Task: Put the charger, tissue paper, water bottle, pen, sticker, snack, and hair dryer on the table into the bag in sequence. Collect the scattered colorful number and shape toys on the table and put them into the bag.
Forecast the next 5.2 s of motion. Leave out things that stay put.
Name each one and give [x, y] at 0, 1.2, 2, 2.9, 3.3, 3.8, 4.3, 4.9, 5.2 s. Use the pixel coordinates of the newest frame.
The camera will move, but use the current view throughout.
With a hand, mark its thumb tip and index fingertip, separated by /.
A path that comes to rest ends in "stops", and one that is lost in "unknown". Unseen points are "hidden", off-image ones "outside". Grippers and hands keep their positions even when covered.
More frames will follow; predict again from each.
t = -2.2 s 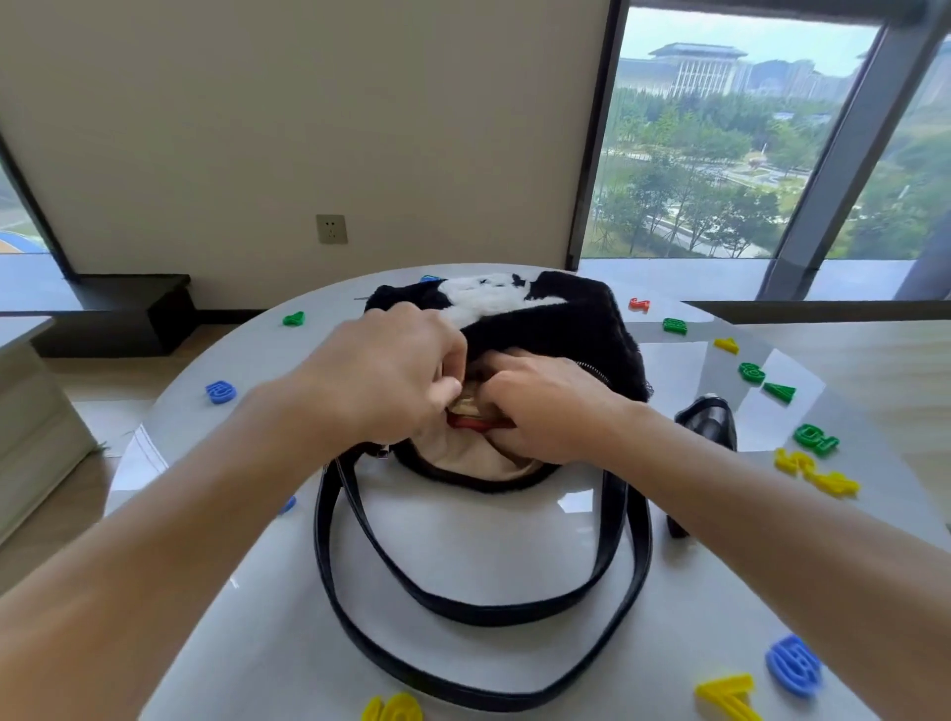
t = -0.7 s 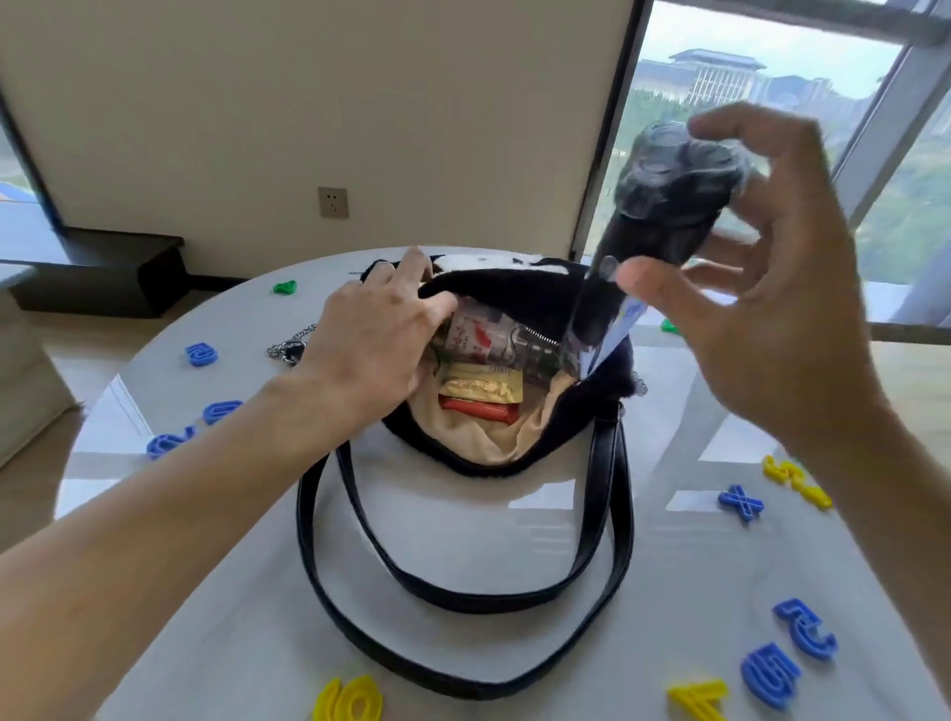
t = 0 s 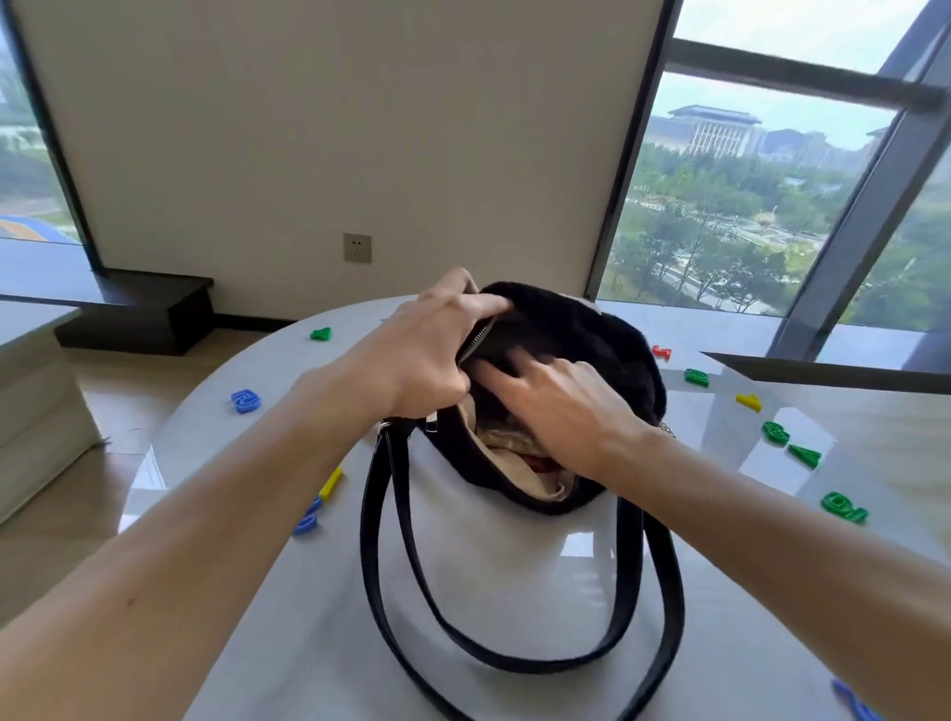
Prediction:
black plush bag with white bear: [550, 372] [545, 391] [520, 383] stops
red bar toy: hidden hidden [502, 719] outside [566, 720] hidden hidden hidden hidden
green angular toy: hidden hidden [561, 685] outside outside [747, 658] outside [882, 714] hidden
blue number 5 toy: [854, 700] [854, 700] [854, 700] [854, 700] [854, 700] [843, 704] [833, 708] [801, 720] outside
left hand: [457, 368]/[516, 298] [527, 393]/[523, 396] [413, 604]/[414, 586] outside outside [670, 598]/[737, 643] [696, 666]/outside [738, 619]/[857, 669] [638, 646]/[707, 680]
right hand: [503, 395]/[467, 352] [503, 449]/[508, 454] [594, 551]/[578, 519] outside outside/[557, 720] [797, 640]/[776, 577] outside/[825, 708] outside/[788, 660] [799, 683]/[794, 626]

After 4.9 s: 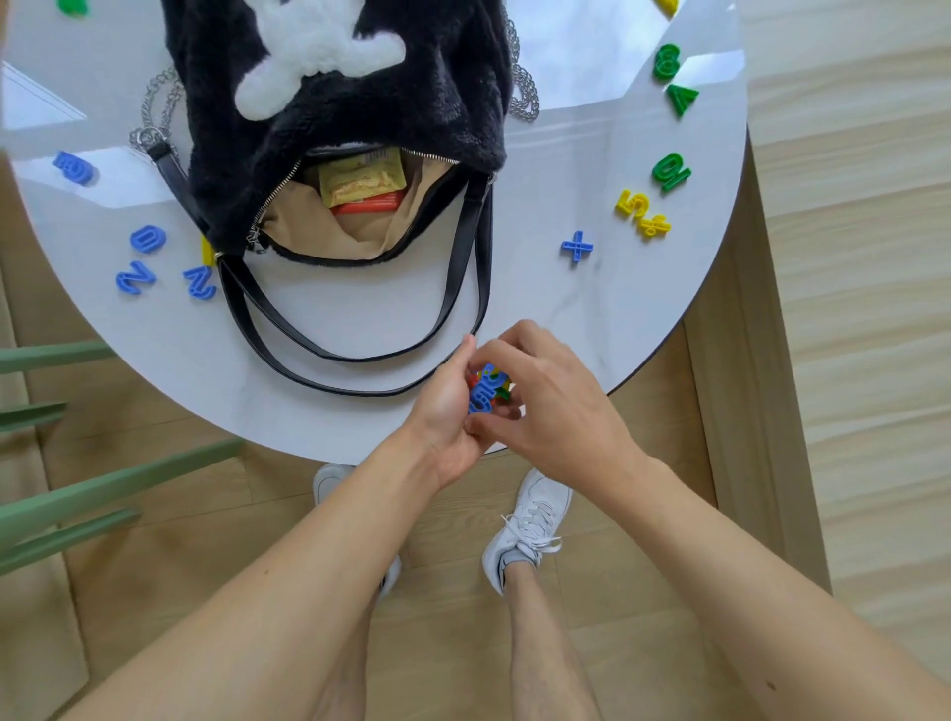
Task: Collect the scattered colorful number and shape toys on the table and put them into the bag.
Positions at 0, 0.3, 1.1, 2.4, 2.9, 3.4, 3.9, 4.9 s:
yellow number 7 toy: [500, 379] [500, 379] [491, 350] [573, 293] hidden hidden hidden hidden
blue number 5 toy: [481, 398] [429, 411] hidden hidden hidden hidden hidden hidden
blue number 5 toy: [492, 379] [435, 382] hidden hidden hidden hidden hidden hidden
blue plus sign toy: [576, 247] [576, 247] [576, 247] [570, 311] hidden hidden hidden hidden
yellow number 5 toy: [633, 205] [633, 205] [633, 205] [630, 206] [596, 241] [422, 247] hidden hidden
yellow number 4 toy: [652, 226] [652, 226] [652, 226] hidden [637, 257] hidden hidden hidden
left hand: [479, 336]/[528, 357] [425, 350]/[445, 373] [481, 304]/[509, 333] [558, 243]/[597, 285] [563, 224]/[624, 243] [422, 216]/[461, 214] [285, 173]/[318, 157] [401, 153]/[412, 139]
right hand: [472, 414]/[474, 372] [484, 375]/[505, 339] [523, 321]/[526, 309] [655, 218]/[637, 190] [620, 251]/[582, 233] [441, 240]/[393, 209] [419, 188]/[400, 167] [587, 160]/[579, 135]

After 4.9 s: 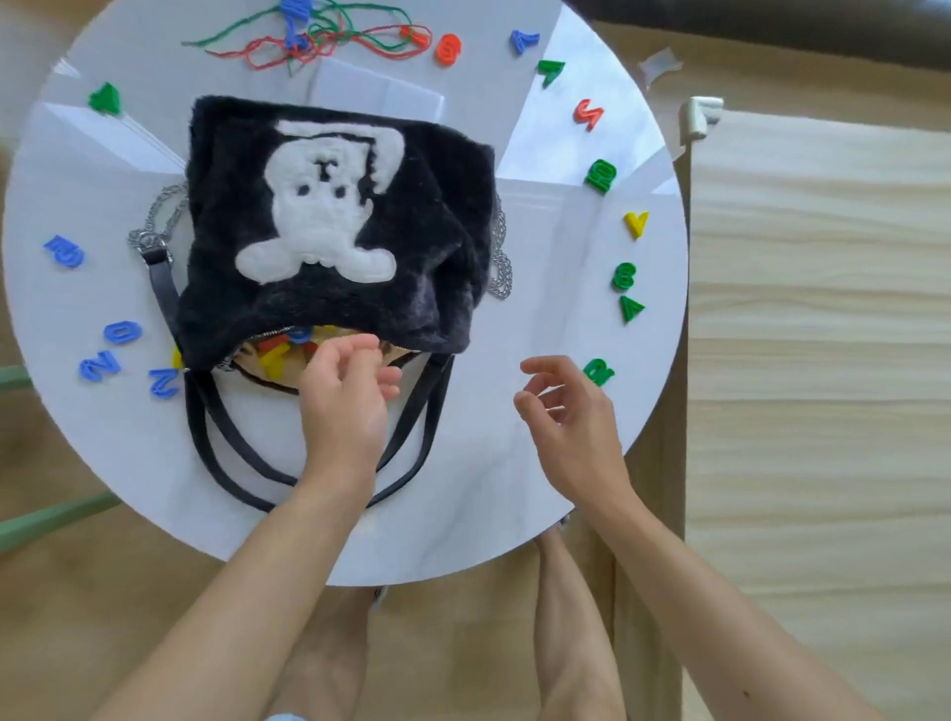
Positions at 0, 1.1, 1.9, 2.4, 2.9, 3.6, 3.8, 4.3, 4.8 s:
green number 9 toy: [597, 372] [607, 305] [601, 289] [579, 272] [565, 246] [553, 188] [542, 194] [548, 206] [544, 211]
yellow V-shaped toy: [636, 224] [636, 224] [636, 224] [631, 219] [601, 174] [578, 113] [578, 113] [562, 83] [569, 95]
red number 2 toy: [588, 114] [588, 114] [588, 114] [588, 114] [588, 114] [588, 114] [585, 114] [536, 91] [527, 102]
green number 7 toy: [550, 71] [550, 71] [550, 71] [550, 71] [550, 71] [550, 71] [550, 71] [550, 86] [551, 100]
left hand: [367, 354]/[379, 343] [597, 274]/[641, 280] [590, 244]/[624, 261] [567, 230]/[606, 244] [551, 209]/[591, 216] [544, 134]/[563, 159] [531, 143]/[553, 164] [536, 157]/[556, 178] [531, 163]/[555, 183]
right hand: [523, 391]/[520, 371] [624, 313]/[628, 300] [622, 295]/[619, 284] [628, 218]/[626, 207] [601, 180]/[602, 170] [577, 109]/[589, 74] [568, 125]/[572, 86] [524, 97]/[533, 56] [535, 105]/[527, 85]

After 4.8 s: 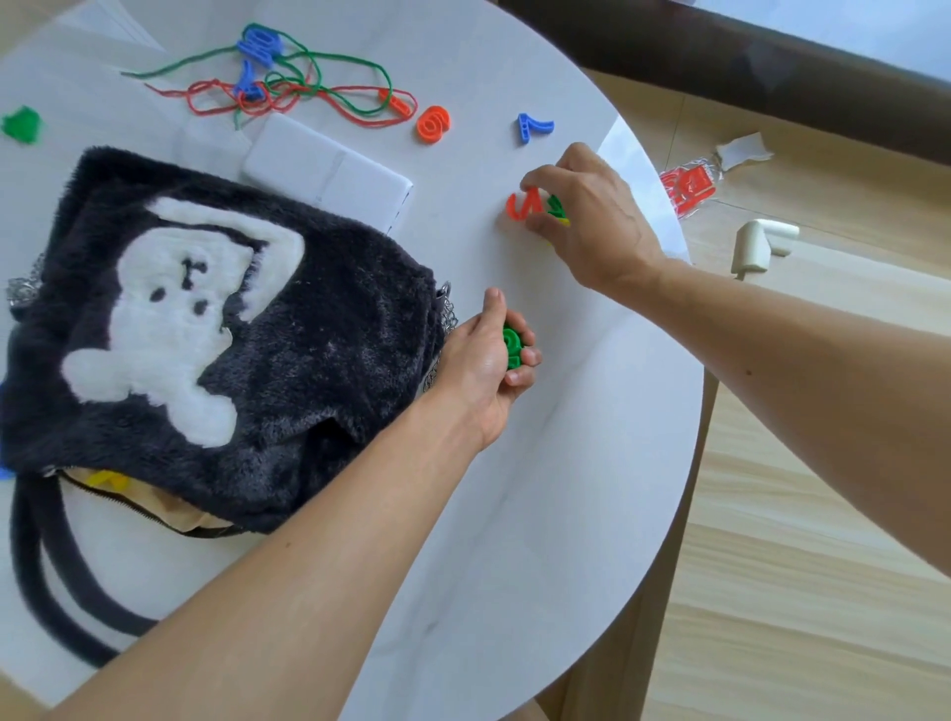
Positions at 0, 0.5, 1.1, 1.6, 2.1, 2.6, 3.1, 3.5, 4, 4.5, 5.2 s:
black plush bag with white bear: [211, 339] [211, 339] [211, 339] [211, 339] [155, 336] [207, 329] [184, 330] stops
yellow V-shaped toy: [562, 219] [472, 386] [90, 611] hidden hidden hidden hidden hidden hidden hidden hidden
red number 2 toy: [523, 204] [438, 359] [130, 562] [125, 440] [155, 459] hidden hidden hidden hidden hidden hidden
green number 7 toy: [556, 205] [472, 359] hidden hidden hidden hidden hidden hidden hidden hidden hidden
yellow bar toy: hidden hidden [21, 433] [21, 433] [21, 433] [21, 433] [21, 433] [16, 430] [25, 406] [17, 399] outside
left hand: [498, 291]/[518, 330] [414, 293]/[518, 304] [84, 522]/[142, 528] [28, 456]/[138, 407] [40, 462]/[142, 388] [36, 487]/[119, 430] outside [2, 456]/outside outside outside outside
right hand: [531, 211]/[528, 183] [452, 388]/[428, 360] [39, 507]/[41, 434] [183, 528]/[156, 437] [167, 450]/[107, 408] [251, 482]/[204, 445] outside outside outside outside outside

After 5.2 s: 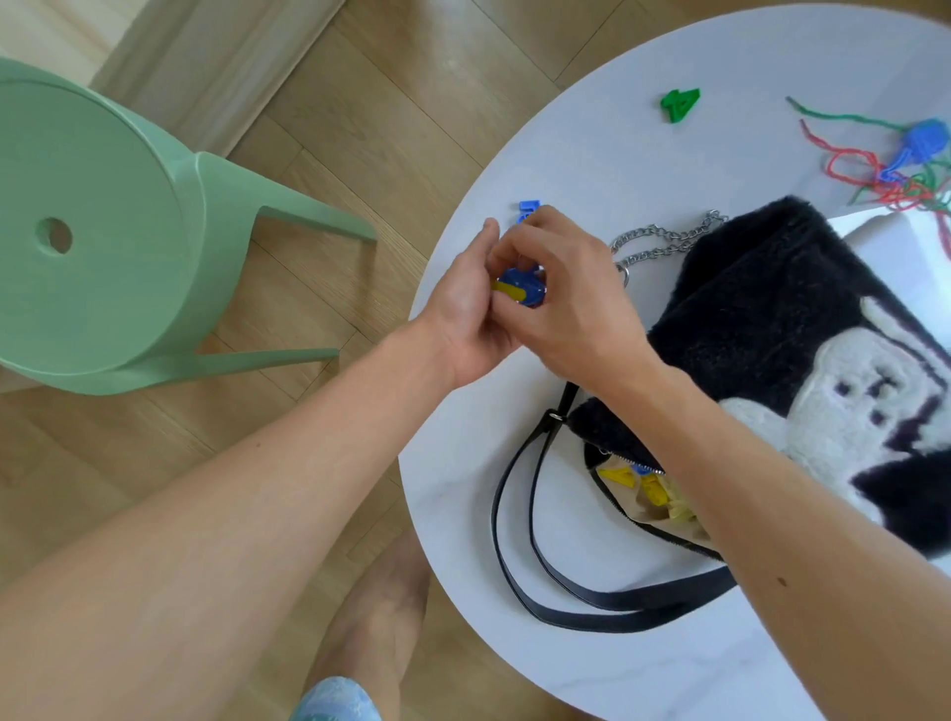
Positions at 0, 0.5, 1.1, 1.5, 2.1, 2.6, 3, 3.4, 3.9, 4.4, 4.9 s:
black plush bag with white bear: [802, 387] [802, 387] [802, 387] [802, 387] [802, 387] [838, 424] [855, 431] [858, 409] [861, 442] stops
white power bank: [903, 265] [903, 265] [903, 265] [903, 265] [903, 265] [903, 265] [903, 265] [903, 265] [903, 265] [873, 271] outside
green tree-shaped toy: [679, 104] [679, 104] [679, 104] [671, 115] [674, 525] [787, 512] hidden hidden hidden hidden hidden
blue number 5 toy: [528, 210] [530, 224] [584, 161] [585, 201] hidden hidden hidden hidden hidden hidden hidden
yellow bar toy: [510, 290] [482, 289] [531, 254] [566, 229] [659, 373] [740, 501] hidden hidden hidden hidden hidden
left hand: [492, 229]/[554, 248] [467, 219]/[504, 242] [586, 98]/[598, 142] [582, 137]/[623, 182] [686, 478]/[697, 519] [773, 485]/[807, 489] [804, 530]/[818, 474] [789, 559]/[797, 500] outside outside [800, 463]/[801, 457]
right hand: [503, 293]/[498, 281] [532, 227]/[532, 205] [668, 108]/[682, 55] [660, 121]/[669, 99] [744, 513]/[785, 441] [902, 527]/[892, 488] [920, 532]/[917, 501] [868, 539]/[866, 508] outside [919, 329]/[943, 281] outside

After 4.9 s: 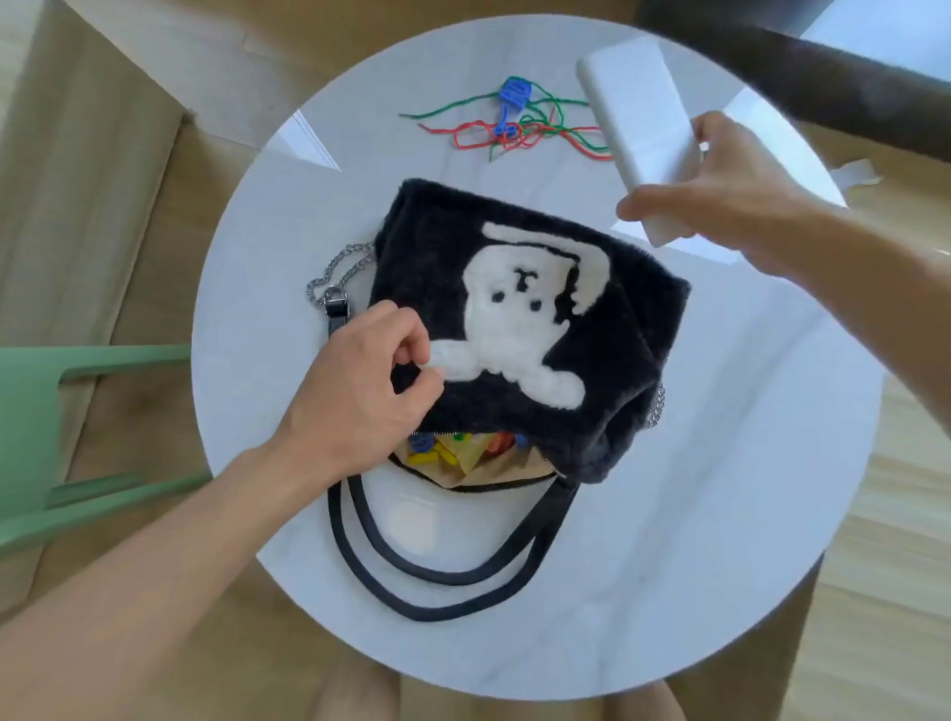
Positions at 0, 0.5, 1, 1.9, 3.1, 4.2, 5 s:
white power bank: [642, 137] [456, 556] [450, 404] hidden hidden hidden hidden
blue number 1 toy: [740, 163] [740, 163] [740, 163] [740, 163] [612, 152] hidden hidden
orange number 6 toy: [656, 158] [656, 158] [656, 158] [656, 158] [608, 132] [598, 42] [461, 408]
red and green laces with threaded toys: [517, 123] [517, 123] [517, 123] [517, 123] [567, 124] [568, 87] [465, 380]
left hand: [433, 369]/[420, 363] [403, 372]/[411, 356] [398, 382]/[417, 354] [479, 333]/[446, 321] [541, 160]/[553, 97] [569, 27]/[600, 64] [462, 314]/[476, 343]
right hand: [614, 204]/[662, 154] [485, 549]/[464, 546] [475, 396]/[491, 393] [558, 296]/[555, 336] [592, 175]/[606, 96] [567, 71]/[587, 73] [623, 245]/[548, 182]

